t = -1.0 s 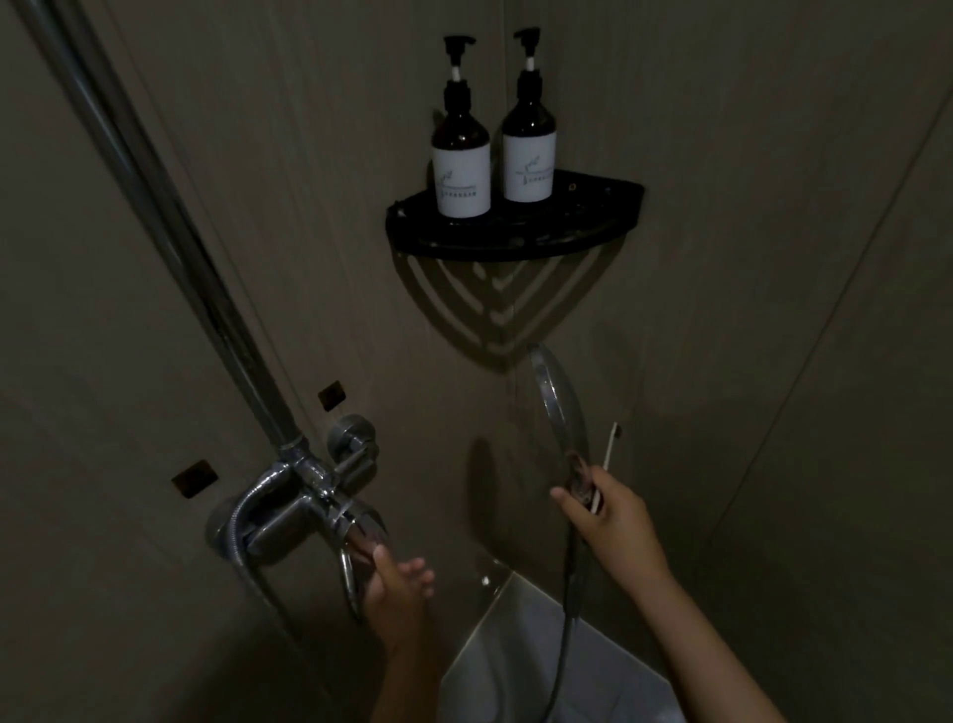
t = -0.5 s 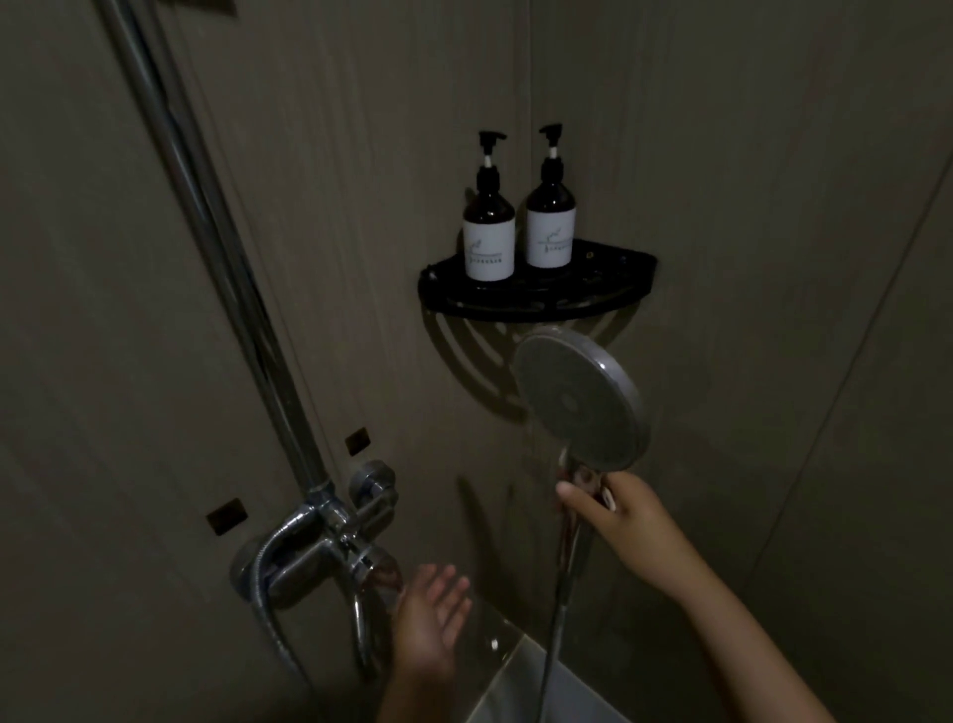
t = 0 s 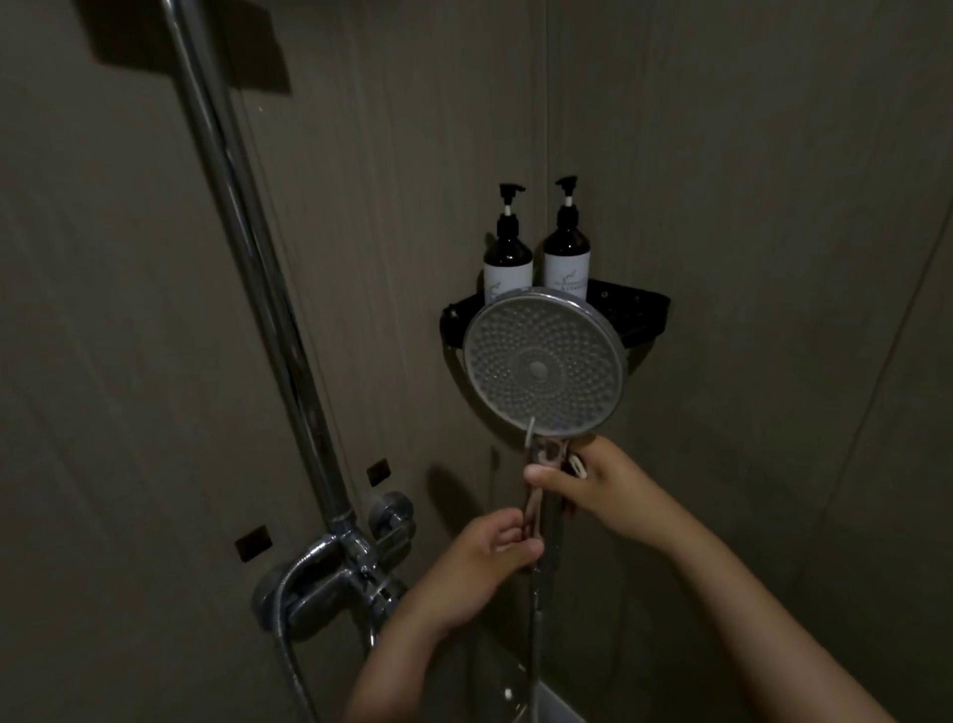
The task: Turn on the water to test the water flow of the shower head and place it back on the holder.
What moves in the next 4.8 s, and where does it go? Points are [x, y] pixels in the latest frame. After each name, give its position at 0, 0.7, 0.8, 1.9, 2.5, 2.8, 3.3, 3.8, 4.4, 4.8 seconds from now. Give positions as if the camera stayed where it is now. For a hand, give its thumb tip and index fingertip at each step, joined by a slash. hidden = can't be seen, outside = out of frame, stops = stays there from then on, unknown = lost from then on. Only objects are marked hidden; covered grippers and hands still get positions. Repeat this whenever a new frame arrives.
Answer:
round chrome handheld shower head: [543, 385] [443, 209] [434, 142] outside outside outside outside outside outside outside
white toothbrush with dark bristles: [578, 465] [552, 335] [528, 298] outside outside outside outside outside outside outside
left hand: [536, 544]/[552, 528] [493, 383]/[512, 376] [481, 341]/[501, 334] outside outside outside outside outside outside outside
right hand: [526, 469]/[528, 468] [491, 363]/[494, 364] [475, 315]/[478, 319] outside outside outside outside outside outside outside

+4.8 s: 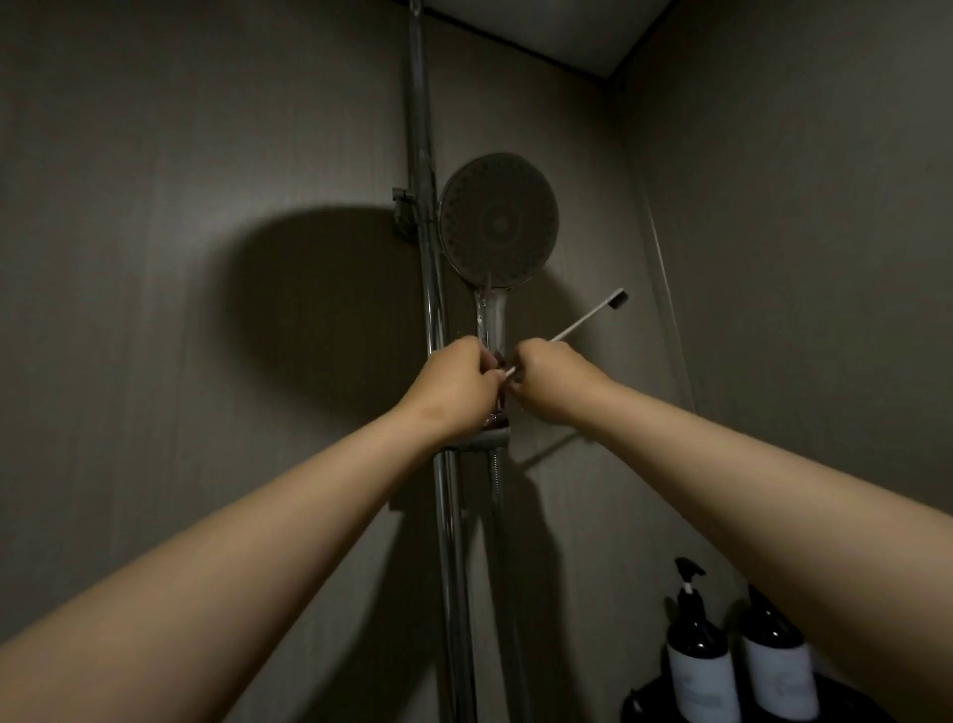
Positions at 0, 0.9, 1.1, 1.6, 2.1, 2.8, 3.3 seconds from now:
round chrome handheld shower head: [497, 247] [491, 405] [491, 405] hidden hidden hidden hidden
white toothbrush with dark bristles: [566, 332] outside outside outside outside outside outside
left hand: [500, 364]/[501, 362] outside outside outside outside outside outside
right hand: [501, 379]/[507, 381] outside outside outside outside outside outside

